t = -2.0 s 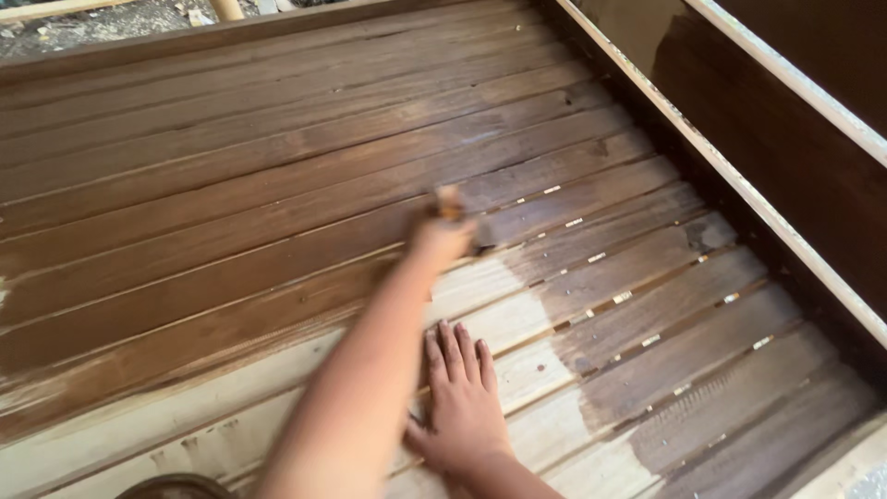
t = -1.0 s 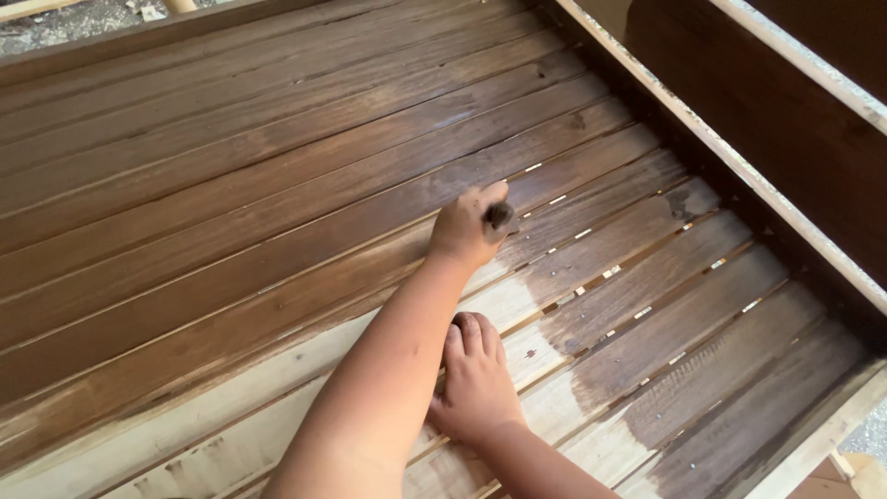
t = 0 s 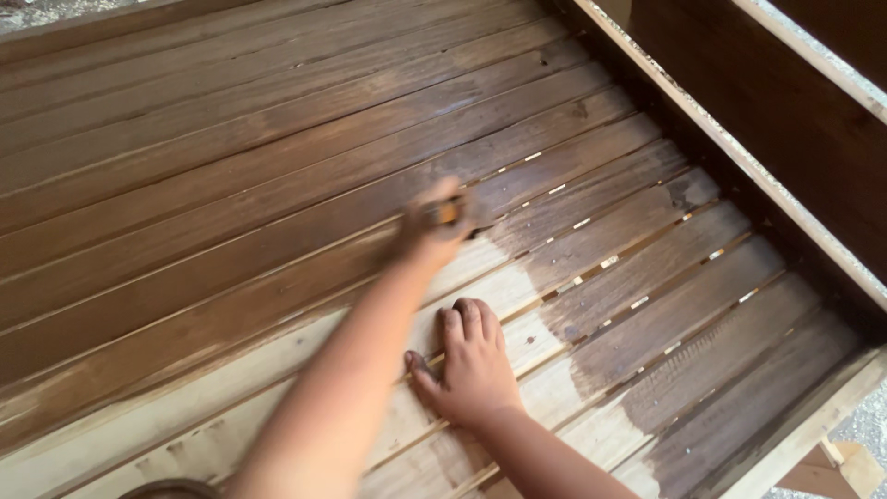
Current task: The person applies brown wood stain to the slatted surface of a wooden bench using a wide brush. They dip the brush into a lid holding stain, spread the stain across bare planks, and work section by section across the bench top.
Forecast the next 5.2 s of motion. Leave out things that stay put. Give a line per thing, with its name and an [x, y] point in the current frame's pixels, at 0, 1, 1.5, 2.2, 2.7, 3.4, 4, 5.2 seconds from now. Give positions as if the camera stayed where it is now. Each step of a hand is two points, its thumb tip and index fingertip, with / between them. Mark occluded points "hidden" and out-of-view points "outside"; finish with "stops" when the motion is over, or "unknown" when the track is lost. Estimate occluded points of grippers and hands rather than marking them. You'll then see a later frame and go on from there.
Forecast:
wide paintbrush with orange handle: [448, 213] outside outside outside [278, 289] [176, 327] [88, 380] [241, 274]
left hand: [473, 209]/[463, 202] [52, 495]/[33, 477] outside outside [298, 286]/[291, 283] [189, 326]/[195, 334] [111, 379]/[102, 379] [262, 272]/[252, 260]
right hand: [412, 355]/[452, 310] [326, 460]/[333, 351] outside/[260, 427] outside/[284, 404] [367, 368]/[396, 292] [358, 380]/[390, 302] [358, 386]/[389, 307] [382, 354]/[429, 304]

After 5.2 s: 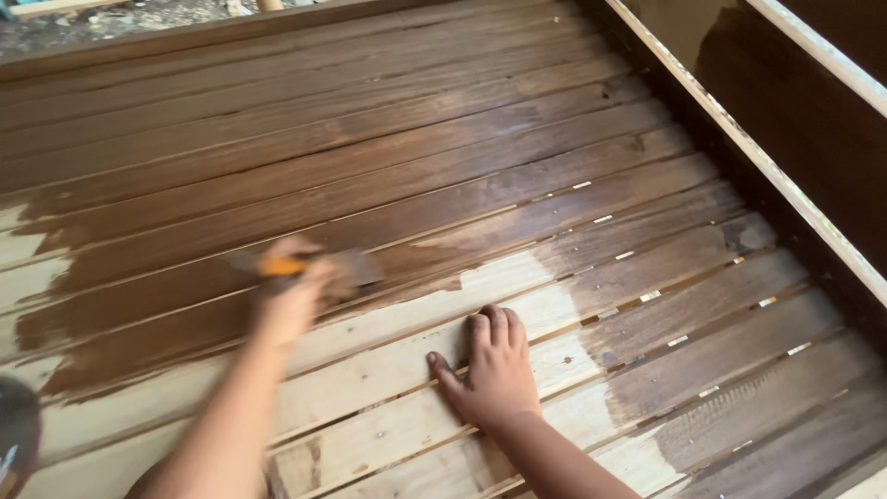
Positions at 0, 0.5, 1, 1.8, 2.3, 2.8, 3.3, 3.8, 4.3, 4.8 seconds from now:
wide paintbrush with orange handle: [308, 268] [433, 220] [307, 259] [265, 273] [372, 209] [473, 176] [156, 293] [545, 211] [417, 250] [157, 341]
left hand: [327, 267]/[319, 256] [452, 217]/[442, 217] [326, 255]/[321, 249] [286, 272]/[283, 271] [392, 206]/[386, 205] [488, 173]/[473, 164] [199, 283]/[193, 272] [558, 207]/[547, 198] [431, 245]/[419, 234] [181, 335]/[154, 324]
right hand: [431, 358]/[479, 315] [436, 361]/[481, 318] [432, 359]/[482, 317] [431, 361]/[482, 319] [430, 365]/[483, 323] [435, 372]/[485, 327] [444, 362]/[482, 317] [462, 372]/[480, 320] [453, 355]/[492, 307] [421, 372]/[448, 316]

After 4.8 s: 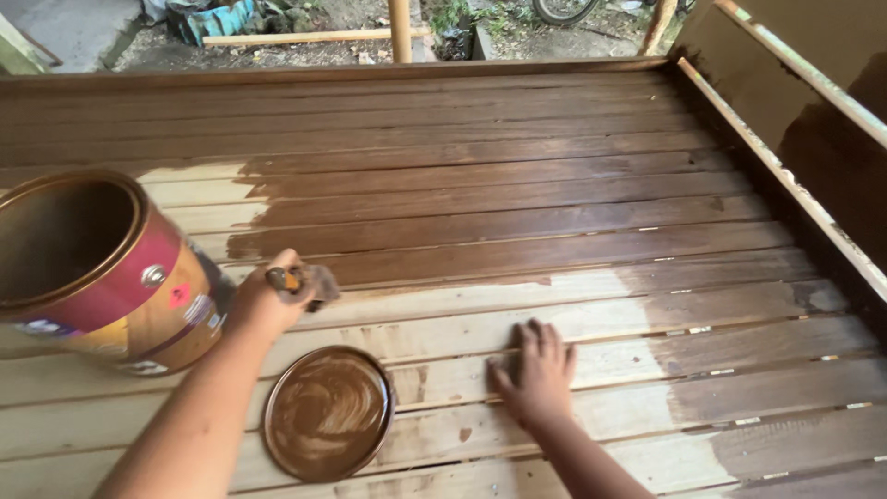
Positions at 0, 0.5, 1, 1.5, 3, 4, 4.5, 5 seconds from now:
wide paintbrush with orange handle: [299, 283] [315, 278] [430, 259] [236, 290] [160, 476] [204, 477] outside [277, 343]
open can of wood stain: [108, 273] [108, 273] [108, 273] [97, 269] [28, 278] stops
round metal can lid: [327, 413] [327, 413] [327, 413] [327, 413] [220, 438] [198, 439] stops
left hand: [316, 282]/[300, 270] [334, 278]/[324, 274] [448, 258]/[445, 264] [254, 286]/[244, 263] [178, 461]/[179, 419] [235, 468]/[238, 437] outside [292, 335]/[292, 318]
right hand: [493, 362]/[525, 321] [439, 391]/[469, 342] [438, 395]/[469, 345] [440, 376]/[469, 336] [273, 493]/[315, 399] outside/[299, 409] outside/[292, 415] [511, 391]/[531, 342]

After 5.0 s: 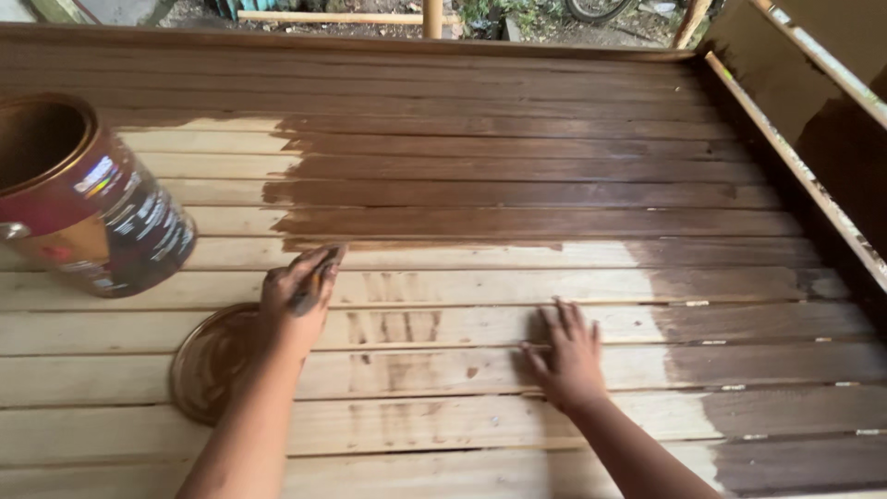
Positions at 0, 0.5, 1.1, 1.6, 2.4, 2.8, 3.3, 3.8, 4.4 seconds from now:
wide paintbrush with orange handle: [317, 279] [541, 271] [436, 268] [332, 274] [268, 265] [441, 253] [568, 255] [332, 257] [636, 252]
left hand: [331, 273]/[331, 258] [548, 282]/[545, 273] [446, 278]/[450, 264] [352, 281]/[347, 265] [284, 254]/[290, 253] [454, 263]/[461, 242] [582, 262]/[581, 245] [351, 258]/[355, 242] [649, 257]/[638, 241]
right hand: [523, 348]/[546, 306] [547, 347]/[571, 311] [536, 343]/[567, 310] [543, 327]/[578, 305] [540, 330]/[578, 303] [540, 335]/[579, 307] [541, 336]/[579, 310] [542, 332]/[579, 306] [537, 346]/[575, 311]

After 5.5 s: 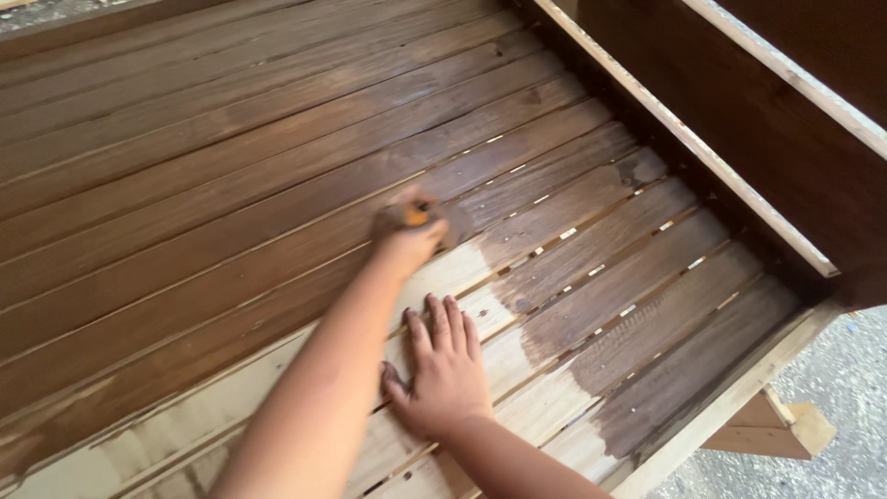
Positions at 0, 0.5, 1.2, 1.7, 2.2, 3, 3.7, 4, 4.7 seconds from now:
wide paintbrush with orange handle: [420, 218] [310, 274] [75, 412] [76, 397] [359, 241] [188, 330] [349, 238] [172, 337] [472, 169]
left hand: [441, 222]/[428, 206] [339, 275]/[329, 248] [76, 412]/[80, 383] [19, 387]/[50, 376] [362, 225]/[359, 228] [175, 315]/[165, 315] [357, 226]/[349, 232] [158, 323]/[153, 334] [487, 170]/[470, 166]
right hand: [385, 371]/[416, 308] [387, 358]/[418, 302] [388, 351]/[419, 295] [388, 353]/[418, 297] [386, 357]/[417, 301] [387, 356]/[416, 301] [388, 359]/[418, 301] [387, 355]/[417, 299] [391, 380]/[411, 317]

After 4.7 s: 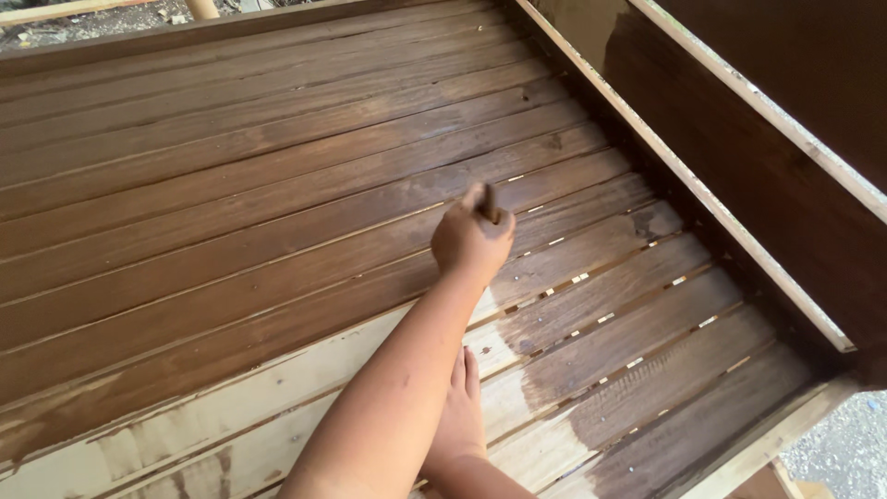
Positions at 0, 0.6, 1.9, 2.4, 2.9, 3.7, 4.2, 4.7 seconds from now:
wide paintbrush with orange handle: [489, 208] [341, 276] [57, 376] [199, 326] outside [98, 296] [259, 293] outside
left hand: [503, 210]/[487, 205] [361, 262]/[347, 257] [53, 360]/[74, 350] [211, 322]/[210, 316] outside [107, 315]/[103, 320] [273, 277]/[266, 279] outside
right hand: [386, 412]/[414, 348] [396, 375]/[429, 323] [346, 373]/[395, 324] [297, 393]/[360, 337] [299, 396]/[362, 340] [297, 399]/[360, 342] [301, 400]/[362, 342] [300, 399]/[350, 341]

